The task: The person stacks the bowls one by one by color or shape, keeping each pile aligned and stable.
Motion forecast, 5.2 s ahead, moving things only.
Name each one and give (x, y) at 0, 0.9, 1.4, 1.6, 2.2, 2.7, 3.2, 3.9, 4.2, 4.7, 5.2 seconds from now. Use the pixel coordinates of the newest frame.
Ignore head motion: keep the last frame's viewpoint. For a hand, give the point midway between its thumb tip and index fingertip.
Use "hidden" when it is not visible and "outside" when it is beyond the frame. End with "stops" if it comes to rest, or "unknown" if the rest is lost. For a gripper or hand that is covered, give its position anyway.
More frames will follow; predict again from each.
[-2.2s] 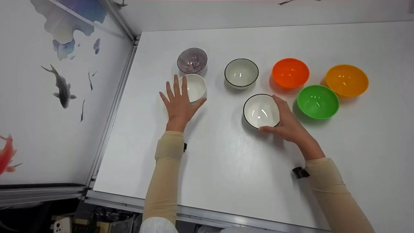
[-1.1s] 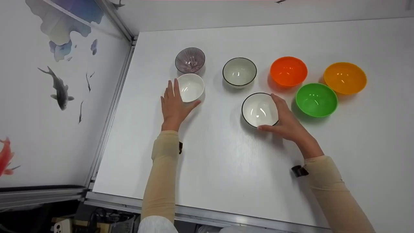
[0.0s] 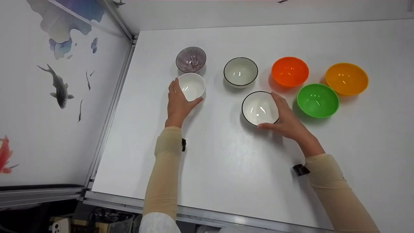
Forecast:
plain white ceramic bowl: (190, 87) (190, 87) (191, 89) (191, 89) (192, 91) (193, 91) (202, 91) (212, 91) (215, 90) (221, 90) (227, 90)
left hand: (193, 90) (191, 91) (192, 92) (192, 93) (192, 95) (194, 95) (202, 95) (211, 95) (213, 95) unknown

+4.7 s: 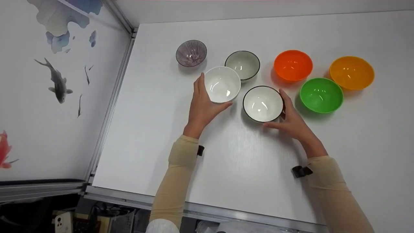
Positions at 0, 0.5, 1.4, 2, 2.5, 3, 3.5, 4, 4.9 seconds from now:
plain white ceramic bowl: (221, 85) (228, 85) (239, 87) (245, 88) (248, 90) (251, 91) (254, 93) (258, 94) (263, 99)

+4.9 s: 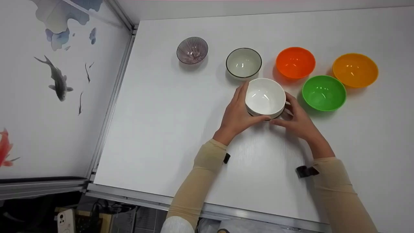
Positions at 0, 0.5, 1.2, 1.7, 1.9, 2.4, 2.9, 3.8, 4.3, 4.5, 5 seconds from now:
left hand: (262, 99) (263, 102) (262, 103) (262, 103) (262, 103) (262, 103) (261, 104) (254, 105) (252, 108) (251, 108) (246, 108)

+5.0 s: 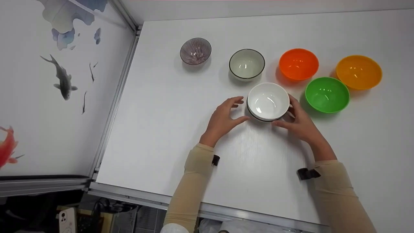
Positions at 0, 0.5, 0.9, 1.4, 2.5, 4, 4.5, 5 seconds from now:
left hand: (248, 109) (243, 108) (240, 108) (238, 108) (232, 106) (219, 98) (216, 97) (213, 97)

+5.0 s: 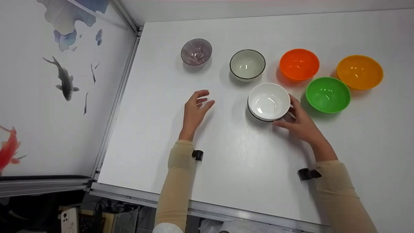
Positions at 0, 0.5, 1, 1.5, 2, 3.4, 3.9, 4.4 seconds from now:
left hand: (214, 97) (212, 95) (210, 91) (207, 87) (201, 80) (192, 71) (190, 66) (191, 62)

